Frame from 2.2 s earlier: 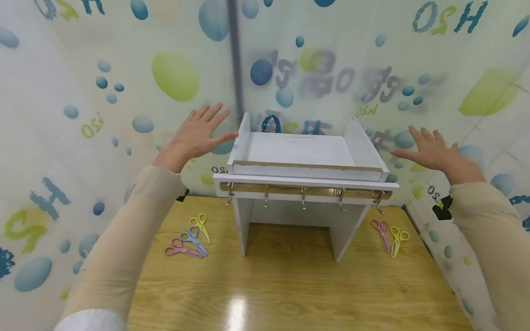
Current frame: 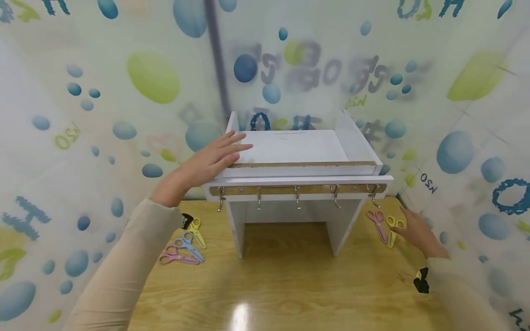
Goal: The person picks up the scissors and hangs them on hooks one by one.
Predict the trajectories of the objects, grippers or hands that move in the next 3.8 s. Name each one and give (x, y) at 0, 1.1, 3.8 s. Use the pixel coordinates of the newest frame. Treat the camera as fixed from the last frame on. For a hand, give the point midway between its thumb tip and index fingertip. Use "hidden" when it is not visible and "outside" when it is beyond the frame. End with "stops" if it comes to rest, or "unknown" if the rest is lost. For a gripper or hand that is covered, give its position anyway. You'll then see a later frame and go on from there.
right hand: (391, 218) (390, 244) unknown

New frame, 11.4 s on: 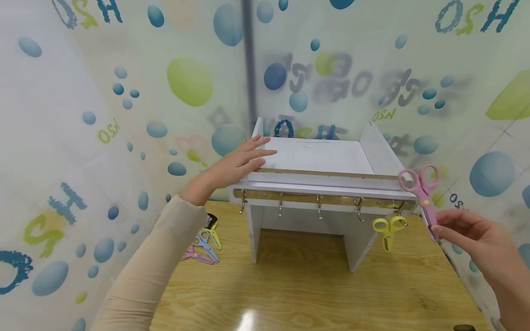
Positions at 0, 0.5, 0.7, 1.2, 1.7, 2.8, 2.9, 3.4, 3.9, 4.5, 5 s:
pink scissors: (423, 198) (395, 210) (384, 216) (367, 230) (362, 236) (353, 233) stops
right hand: (429, 225) (405, 240) (394, 246) (381, 258) (374, 262) (357, 264) (358, 267) (405, 230) (391, 175) (383, 174) (385, 176)

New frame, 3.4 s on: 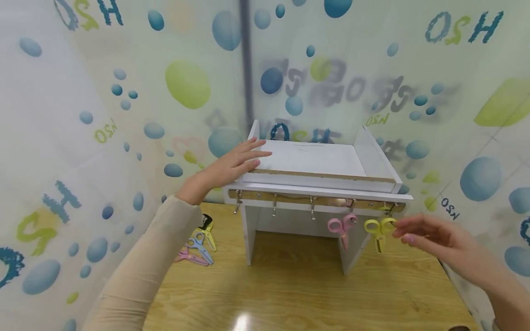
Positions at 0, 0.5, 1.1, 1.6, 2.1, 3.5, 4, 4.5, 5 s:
yellow scissors: (208, 237) (208, 237) (208, 237) (208, 237) (208, 237) (218, 231) (221, 229) (216, 216) (211, 196)
left hand: (261, 158) (261, 157) (240, 149) (209, 189) (205, 231) (209, 242) (213, 241) (211, 226) (206, 208)
right hand: (396, 230) (382, 177) (375, 176) stops

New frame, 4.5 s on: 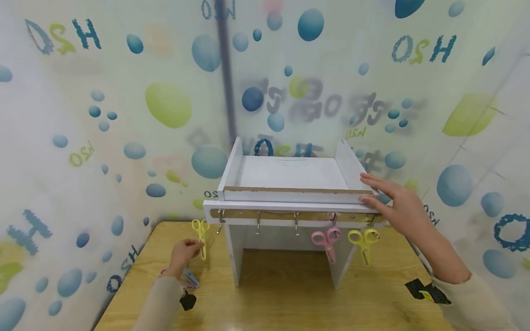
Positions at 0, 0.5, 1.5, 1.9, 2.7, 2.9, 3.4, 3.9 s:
yellow scissors: (201, 234) (194, 215) (191, 207) (212, 222) (284, 254) (286, 249) (286, 247) (292, 243)
left hand: (197, 245) (191, 226) (188, 223) (207, 238) (276, 268) (278, 264) (279, 262) (271, 264)

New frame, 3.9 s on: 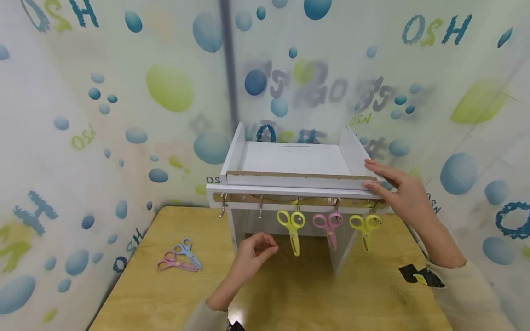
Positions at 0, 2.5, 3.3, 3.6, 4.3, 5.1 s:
blue scissors: (187, 252) hidden (190, 235) (185, 210) (184, 207) (256, 233)

